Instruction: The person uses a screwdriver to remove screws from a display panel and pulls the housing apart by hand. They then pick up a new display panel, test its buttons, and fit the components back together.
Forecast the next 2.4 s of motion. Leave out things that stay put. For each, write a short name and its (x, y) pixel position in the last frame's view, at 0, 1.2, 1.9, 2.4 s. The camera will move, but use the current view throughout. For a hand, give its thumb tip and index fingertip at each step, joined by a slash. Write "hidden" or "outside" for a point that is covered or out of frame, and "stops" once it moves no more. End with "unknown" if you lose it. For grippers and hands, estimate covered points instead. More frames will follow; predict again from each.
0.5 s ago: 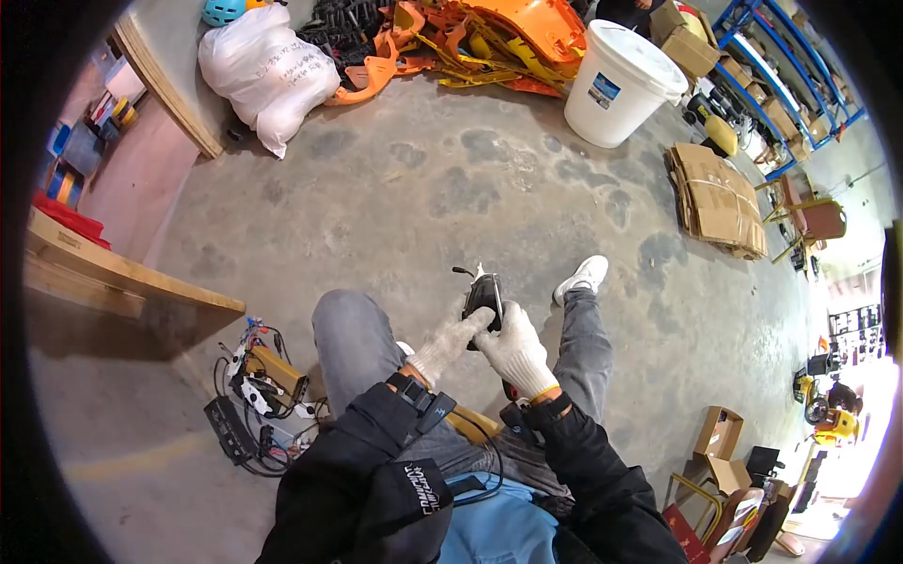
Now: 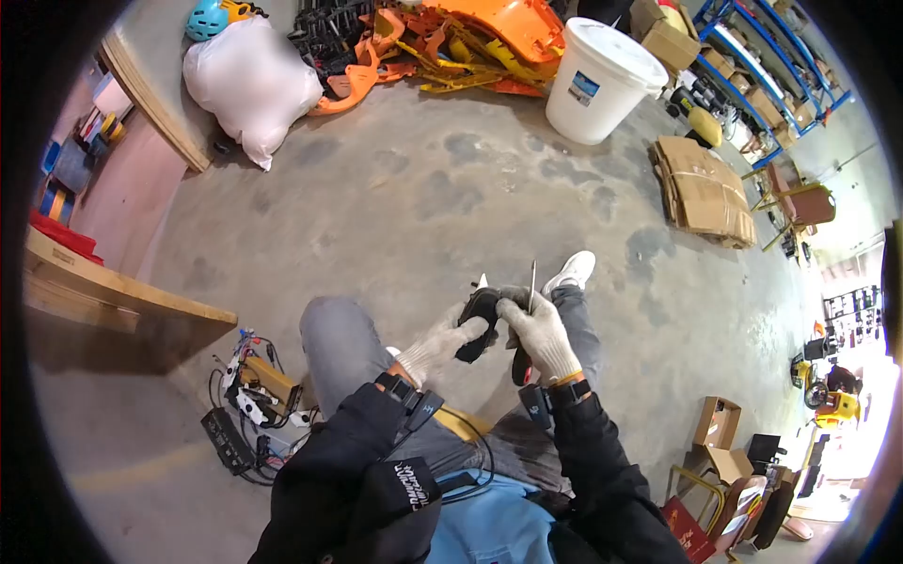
left hand: (485, 322)/(493, 309) (489, 340)/(495, 324) stops
right hand: (503, 304)/(498, 300) (497, 323)/(490, 310) stops

